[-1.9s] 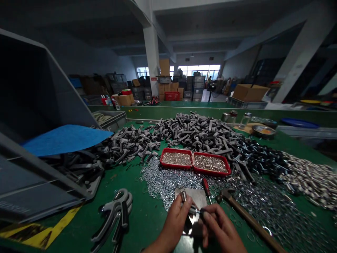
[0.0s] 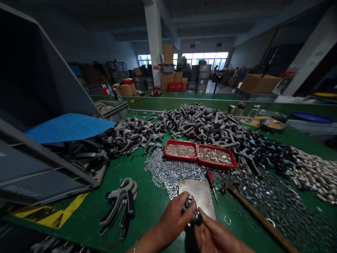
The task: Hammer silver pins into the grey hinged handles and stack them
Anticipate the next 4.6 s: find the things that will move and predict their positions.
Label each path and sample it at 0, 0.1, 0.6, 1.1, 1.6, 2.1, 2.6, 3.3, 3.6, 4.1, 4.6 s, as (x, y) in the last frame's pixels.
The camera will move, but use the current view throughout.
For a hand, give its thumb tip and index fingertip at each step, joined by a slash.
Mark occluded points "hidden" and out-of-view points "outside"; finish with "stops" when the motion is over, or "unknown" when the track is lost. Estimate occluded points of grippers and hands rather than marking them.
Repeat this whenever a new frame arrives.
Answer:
wooden-handled claw hammer: (253, 211) (253, 211) (253, 211) (253, 211) (253, 211) (248, 207) (244, 204) (241, 197) (232, 205) (231, 204) (226, 200)
grey handle half with spring and black knob: (191, 212) (189, 209) (192, 207) (199, 211) (198, 209) (192, 193) stops
left hand: (194, 201)/(193, 207) (193, 200)/(192, 205) (194, 197)/(196, 201) (202, 204)/(204, 205) (199, 200)/(202, 202) (213, 160)/(212, 160) (210, 155)/(208, 151) (206, 165)/(207, 167) (191, 187)/(192, 189) (198, 191)/(197, 188) (195, 207)/(191, 180)
right hand: (198, 211)/(192, 231) (195, 217)/(193, 228) (200, 210)/(198, 225) (206, 205)/(203, 221) (204, 211)/(200, 227) unknown

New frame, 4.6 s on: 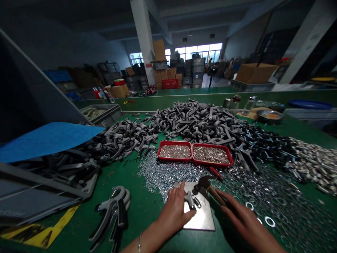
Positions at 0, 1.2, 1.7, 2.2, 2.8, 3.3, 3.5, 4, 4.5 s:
wooden-handled claw hammer: (222, 202) hidden (230, 206) stops
grey handle half with spring and black knob: (189, 199) hidden hidden (199, 230) (199, 232) (200, 235) (194, 210) stops
grey hooked handle half: hidden (191, 135) (182, 149) (186, 222) (189, 219) (197, 218) (190, 199) stops
left hand: (190, 212)/(186, 183) (194, 136)/(194, 135) (189, 150)/(188, 149) (186, 211)/(190, 215) (188, 217)/(193, 215) (198, 223)/(198, 215) (196, 196)/(193, 194) (198, 150)/(202, 150) (198, 151)/(200, 153)

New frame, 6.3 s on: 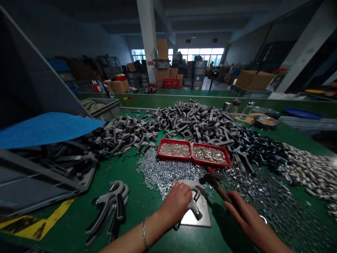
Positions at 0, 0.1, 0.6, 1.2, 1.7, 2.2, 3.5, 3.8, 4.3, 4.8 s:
wooden-handled claw hammer: (227, 200) (225, 208) (219, 206) (229, 211) stops
red-handled screwdriver: (213, 171) (213, 171) (213, 171) (213, 171) (222, 168) (197, 178) (209, 162) hidden hidden hidden
grey handle half with spring and black knob: (192, 206) (193, 206) (190, 205) (179, 193) (178, 197) (180, 200) (188, 188) (188, 188) (188, 188) (183, 191)
grey hooked handle half: (193, 190) (192, 190) (186, 191) (190, 199) (189, 199) (191, 204) (189, 198) (189, 198) (189, 198) (194, 193)
left hand: (191, 197)/(190, 201) (192, 203)/(191, 202) (185, 210)/(183, 182) (183, 193)/(181, 178) (180, 205)/(181, 194) (182, 206)/(181, 195) (175, 159)/(176, 161) (174, 147)/(173, 144) (178, 167)/(179, 169) (181, 191)/(183, 192)
right hand: (225, 203)/(222, 200) (226, 213)/(222, 212) (215, 206)/(212, 210) (227, 181)/(226, 184) (219, 174)/(220, 173) (193, 179)/(193, 182) (205, 165)/(209, 168) (197, 157)/(198, 160) (180, 152)/(181, 149) (177, 153)/(178, 150)

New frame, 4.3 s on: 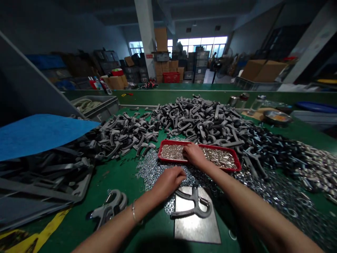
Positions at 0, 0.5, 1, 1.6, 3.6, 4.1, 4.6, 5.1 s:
wooden-handled claw hammer: (244, 231) (244, 231) (244, 231) (244, 231) (219, 221) (228, 221) (236, 221) (237, 218)
grey handle half with spring and black knob: (193, 197) (189, 203) (190, 202) (189, 206) (189, 208) (190, 204) (190, 204) (191, 206)
grey hooked handle half: (195, 211) (201, 206) (200, 204) (203, 216) (201, 216) (202, 208) (202, 208) (202, 211)
left hand: (183, 174)/(183, 176) (186, 203)/(189, 206) (193, 197)/(192, 198) (187, 208)/(195, 198) (178, 159)/(180, 159) (194, 184)/(197, 186) (195, 185)/(196, 188) (194, 191)/(195, 185)
right hand: (183, 155)/(184, 152) (181, 156)/(182, 153) (189, 154)/(190, 156) (195, 200)/(196, 202) (220, 226)/(216, 225) unknown

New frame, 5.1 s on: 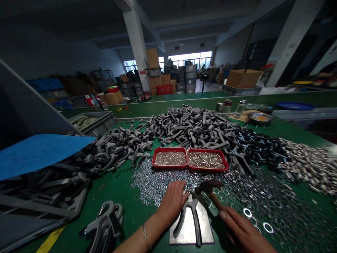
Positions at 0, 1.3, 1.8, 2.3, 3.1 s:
wooden-handled claw hammer: (222, 210) hidden (211, 208) (213, 215) (213, 215)
grey handle half with spring and black knob: (184, 207) (173, 214) (88, 225) hidden hidden
grey hooked handle half: (194, 210) (183, 212) (102, 229) hidden hidden
left hand: (186, 192)/(187, 186) (169, 208)/(168, 209) (94, 211)/(102, 202) (138, 184)/(141, 185) (186, 213)/(187, 211)

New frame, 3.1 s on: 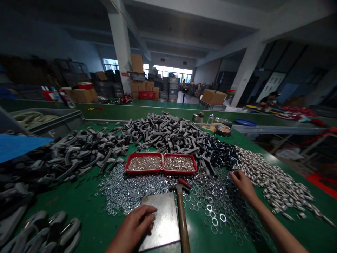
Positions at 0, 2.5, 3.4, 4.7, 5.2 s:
grey handle half: hidden (119, 160) outside (149, 224) (149, 220)
silver coil spring: hidden (171, 212) (159, 229) (145, 210) (143, 209)
left hand: (155, 215)/(156, 214) (117, 170)/(117, 161) outside/(162, 231) (151, 211)/(153, 211) (150, 206)/(154, 213)
right hand: (227, 172)/(228, 176) (167, 212)/(167, 211) (154, 233)/(155, 233) (155, 226)/(156, 226) (183, 207)/(177, 199)

